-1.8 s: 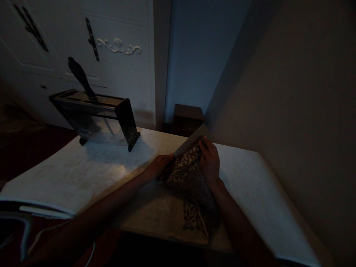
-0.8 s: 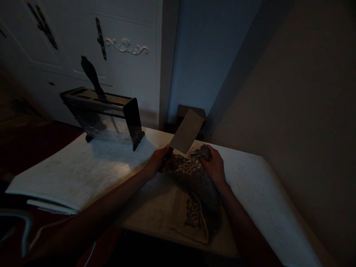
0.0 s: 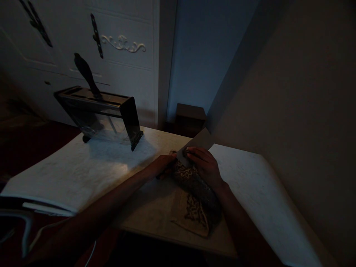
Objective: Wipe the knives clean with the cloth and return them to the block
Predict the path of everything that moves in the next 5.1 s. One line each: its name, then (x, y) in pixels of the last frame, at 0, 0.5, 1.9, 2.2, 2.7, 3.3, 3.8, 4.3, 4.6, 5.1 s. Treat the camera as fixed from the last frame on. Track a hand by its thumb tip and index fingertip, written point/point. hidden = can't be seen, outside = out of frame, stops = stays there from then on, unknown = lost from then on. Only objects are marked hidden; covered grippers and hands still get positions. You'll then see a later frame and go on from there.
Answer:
cleaver with black handle: (189, 148) (186, 154) (185, 155) (189, 154) (187, 149) (187, 147) (196, 146) (180, 136) (179, 132) (183, 133)
brown patterned cloth: (195, 190) (195, 187) (196, 191) (201, 187) (198, 189) (198, 188) (190, 198) (190, 198) (190, 194) (194, 190)
left hand: (178, 153)/(173, 168) (179, 153)/(173, 168) (180, 158)/(171, 170) (180, 159)/(174, 171) (178, 154)/(172, 166) (177, 152)/(175, 164) (174, 151)/(176, 167) (169, 147)/(173, 156) (170, 147)/(173, 152) (172, 150)/(176, 153)
right hand: (194, 160)/(186, 155) (205, 153)/(202, 143) (201, 152)/(199, 145) (215, 149)/(215, 142) (206, 153)/(206, 152) (208, 151)/(213, 145) (186, 165)/(180, 158) (188, 162)/(185, 154) (194, 155)/(195, 149) (201, 155)/(203, 146)

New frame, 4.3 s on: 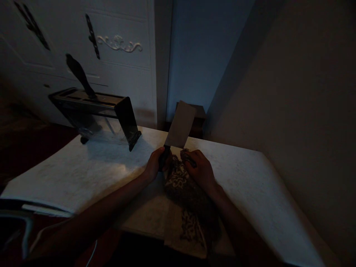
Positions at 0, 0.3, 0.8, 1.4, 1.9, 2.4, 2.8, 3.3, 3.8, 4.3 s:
cleaver with black handle: (177, 135) (176, 131) (179, 133) (179, 130) (174, 127) (180, 130) (187, 135) (193, 137) (208, 138) (199, 134)
brown patterned cloth: (188, 197) (188, 193) (193, 189) (194, 187) (185, 157) (178, 160) (172, 155) (163, 155) (173, 151) (171, 153)
left hand: (166, 146)/(171, 156) (166, 147)/(170, 152) (168, 149)/(173, 153) (167, 148)/(171, 152) (165, 147)/(168, 152) (172, 154)/(173, 148) (172, 162)/(180, 152) (180, 174)/(182, 151) (173, 163)/(178, 152) (181, 167)/(185, 160)
right hand: (186, 161)/(183, 154) (192, 154)/(193, 148) (199, 154)/(201, 145) (203, 152)/(204, 151) (207, 147)/(209, 145) (186, 159)/(183, 152) (177, 166)/(180, 151) (179, 164)/(180, 159) (190, 154)/(194, 149) (192, 153)/(192, 152)

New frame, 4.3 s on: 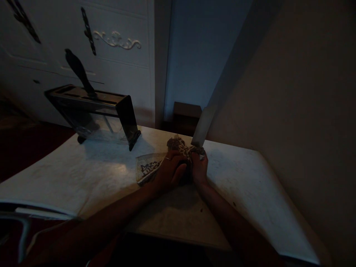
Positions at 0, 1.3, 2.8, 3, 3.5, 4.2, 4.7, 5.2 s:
cleaver with black handle: (200, 133) (199, 132) (185, 134) (187, 135) (195, 136) (193, 137) (198, 141) (199, 142)
brown patterned cloth: (172, 152) (169, 151) (165, 151) (164, 154) (168, 151) (176, 160) (180, 160) (180, 166)
right hand: (193, 152)/(193, 151) (185, 159)/(188, 152) (178, 164)/(179, 153) (183, 161)/(182, 158) (188, 158)/(185, 156) (192, 155)/(190, 151) (193, 151)/(187, 150) (191, 153)/(187, 150)

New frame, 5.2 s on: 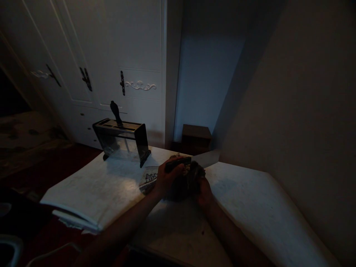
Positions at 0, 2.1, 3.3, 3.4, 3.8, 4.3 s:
cleaver with black handle: (197, 160) (108, 93) (117, 106) (118, 108) (122, 117) (125, 125)
left hand: (182, 164)/(182, 157) (95, 42)/(98, 41) (116, 67)/(116, 65) (117, 71)/(116, 69) (120, 86)/(120, 86) (124, 100)/(124, 100)

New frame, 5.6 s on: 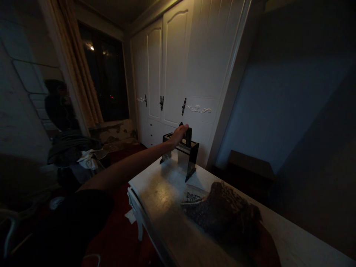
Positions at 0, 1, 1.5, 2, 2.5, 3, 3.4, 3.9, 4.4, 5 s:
brown patterned cloth: (224, 212) (224, 212) (222, 210) (230, 212) (238, 214) (238, 219) (237, 219) (235, 221) (244, 213) (253, 215)
honing steel with black handle: (181, 135) (180, 136) (178, 95) (197, 103) (238, 193) (250, 208) (250, 214) (257, 214) (262, 217) (246, 201)
left hand: (188, 124)/(188, 129) (184, 129)/(182, 126) (186, 76)/(180, 74) (178, 87)/(174, 90) (224, 185)/(219, 183) (235, 210)/(232, 201) (238, 217)/(236, 209) (234, 201)/(229, 207) (233, 203)/(231, 199) (223, 181)/(217, 189)

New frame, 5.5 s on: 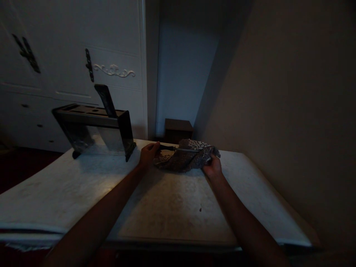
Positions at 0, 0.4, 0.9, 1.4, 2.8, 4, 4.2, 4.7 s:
brown patterned cloth: (187, 156) (187, 156) (188, 156) hidden (174, 154) (171, 155) (172, 155) (169, 153)
honing steel with black handle: (179, 149) (180, 149) (179, 151) (179, 151) (191, 148) (198, 146) (197, 146) (193, 148)
left hand: (161, 142)/(159, 148) (162, 148)/(159, 144) (158, 141)/(155, 152) (152, 143)/(155, 148) (179, 168)/(181, 154) (187, 175)/(187, 166) (186, 173)/(184, 166) (182, 169)/(179, 165)

